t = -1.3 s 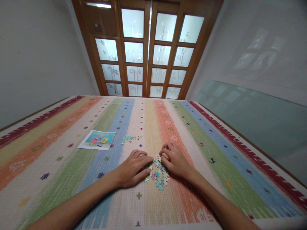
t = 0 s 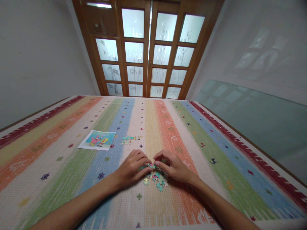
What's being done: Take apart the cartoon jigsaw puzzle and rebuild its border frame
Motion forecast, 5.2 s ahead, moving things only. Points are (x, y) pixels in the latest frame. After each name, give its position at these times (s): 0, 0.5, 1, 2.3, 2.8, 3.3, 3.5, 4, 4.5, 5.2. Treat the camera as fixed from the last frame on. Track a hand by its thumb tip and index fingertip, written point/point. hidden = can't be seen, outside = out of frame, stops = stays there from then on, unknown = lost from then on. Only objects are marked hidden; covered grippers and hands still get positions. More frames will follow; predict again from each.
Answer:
pale green and yellow puzzle piece: (153, 164) (157, 164) (151, 167) (130, 141) hidden hidden hidden (132, 142) stops
left hand: (151, 168)/(152, 166) (148, 166)/(150, 165) (149, 166)/(150, 170) (135, 145)/(136, 146) (136, 151)/(139, 148) (137, 151)/(138, 149) (137, 151)/(138, 149) (146, 168)/(152, 165) (149, 172)/(153, 173) (155, 176)/(160, 167)
right hand: (157, 163)/(155, 162) (160, 166)/(158, 166) (154, 166)/(155, 169) (161, 157)/(161, 162) (162, 155)/(161, 158) (164, 154)/(159, 155) (163, 155)/(159, 156) (164, 155)/(160, 157) (165, 161)/(165, 162) (166, 164)/(160, 163)

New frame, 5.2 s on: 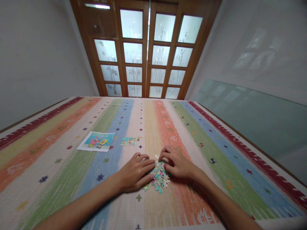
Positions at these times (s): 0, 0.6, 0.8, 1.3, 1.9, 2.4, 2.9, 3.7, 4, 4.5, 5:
pale turquoise puzzle piece: hidden (155, 161) (151, 157) (142, 150) (136, 143) stops
mint green puzzle piece: hidden hidden hidden hidden hidden hidden (150, 166) (149, 165) (132, 156) (123, 148) (120, 149)
left hand: (154, 177)/(159, 168) (154, 176)/(157, 168) (151, 170)/(152, 164) (144, 162)/(146, 155) (136, 154)/(140, 147) (138, 155)/(143, 150) (148, 167)/(153, 166) (148, 169)/(149, 167) (132, 158)/(132, 159) (126, 151)/(120, 153) (123, 150)/(117, 152)
right hand: (166, 165)/(160, 164) (163, 165)/(156, 166) (160, 165)/(153, 165) (160, 165)/(154, 165) (161, 164)/(155, 164) (164, 164)/(160, 163) (163, 165)/(161, 164) (159, 162)/(159, 163) (160, 164)/(159, 163) (160, 163)/(158, 165) (157, 166)/(155, 166)

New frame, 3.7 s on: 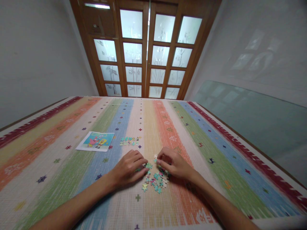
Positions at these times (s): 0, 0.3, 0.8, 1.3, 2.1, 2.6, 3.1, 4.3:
mint green puzzle piece: (148, 165) (132, 156) (122, 149) stops
light green puzzle piece: hidden hidden hidden (154, 162) (148, 159) (129, 148) (123, 149) (124, 149)
left hand: (147, 169)/(148, 167) (131, 158)/(131, 159) (125, 151)/(119, 153) (122, 150)/(116, 152) (140, 165)/(139, 166) (142, 162)/(139, 161) (142, 160)/(131, 163) (149, 176)/(153, 174)
right hand: (158, 162)/(158, 163) (159, 164)/(158, 164) (160, 163)/(157, 165) (156, 166)/(154, 166) (153, 171)/(151, 166) (158, 161)/(155, 161) (159, 159)/(159, 162) (163, 163)/(159, 166)

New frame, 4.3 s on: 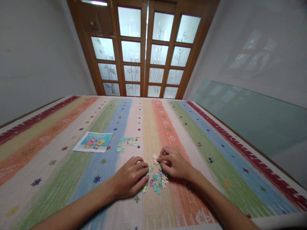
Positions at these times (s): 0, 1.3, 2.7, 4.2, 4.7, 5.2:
turquoise puzzle piece: (149, 166) (135, 151) (128, 150) stops
left hand: (148, 177)/(152, 175) (141, 161)/(142, 159) (142, 163)/(140, 157) (143, 168)/(142, 169) (147, 179)/(151, 178) (151, 187)/(159, 183)
right hand: (162, 163)/(159, 166) (165, 153)/(162, 156) (166, 154)/(161, 157) (166, 166)/(162, 166) (170, 169)/(164, 168) (167, 180)/(165, 174)

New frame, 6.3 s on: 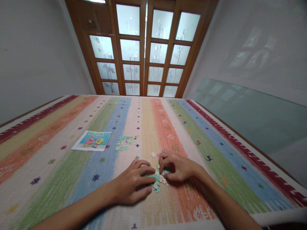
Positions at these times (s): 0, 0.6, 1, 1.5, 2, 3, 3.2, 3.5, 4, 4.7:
pastel puzzle edge piece: hidden hidden hidden (163, 170) (164, 164) (160, 166) (154, 161) (140, 147) (131, 150) (130, 148)
left hand: (150, 189)/(159, 183) (151, 185)/(157, 174) (151, 184)/(156, 176) (151, 184)/(156, 176) (151, 185)/(158, 178) (149, 181)/(156, 171) (146, 176)/(155, 165) (140, 162)/(144, 152) (142, 164)/(140, 158) (139, 160)/(137, 155)
right hand: (167, 176)/(162, 176) (171, 176)/(165, 172) (169, 175)/(166, 171) (167, 172)/(165, 169) (167, 166)/(167, 166) (163, 165)/(164, 169) (158, 162)/(158, 165) (156, 159)/(156, 162) (156, 158)/(155, 161) (156, 159)/(152, 158)

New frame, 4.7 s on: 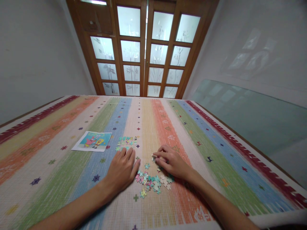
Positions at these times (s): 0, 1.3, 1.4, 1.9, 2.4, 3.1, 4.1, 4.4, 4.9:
pastel puzzle edge piece: (154, 158) (149, 158) (146, 155) (137, 148) stops
left hand: (139, 160)/(137, 156) (147, 174)/(151, 163) (147, 173)/(148, 161) (143, 166)/(141, 154) (144, 167)/(140, 154) (141, 163)/(137, 156) (147, 178)/(154, 172) (148, 181)/(155, 175) (151, 189)/(158, 177)
right hand: (157, 160)/(152, 159) (153, 166)/(151, 164) (153, 165)/(152, 164) (154, 164)/(154, 164) (156, 162)/(156, 163) (162, 158)/(159, 160) (163, 174)/(158, 169) (160, 170)/(155, 167) (164, 169)/(162, 168)

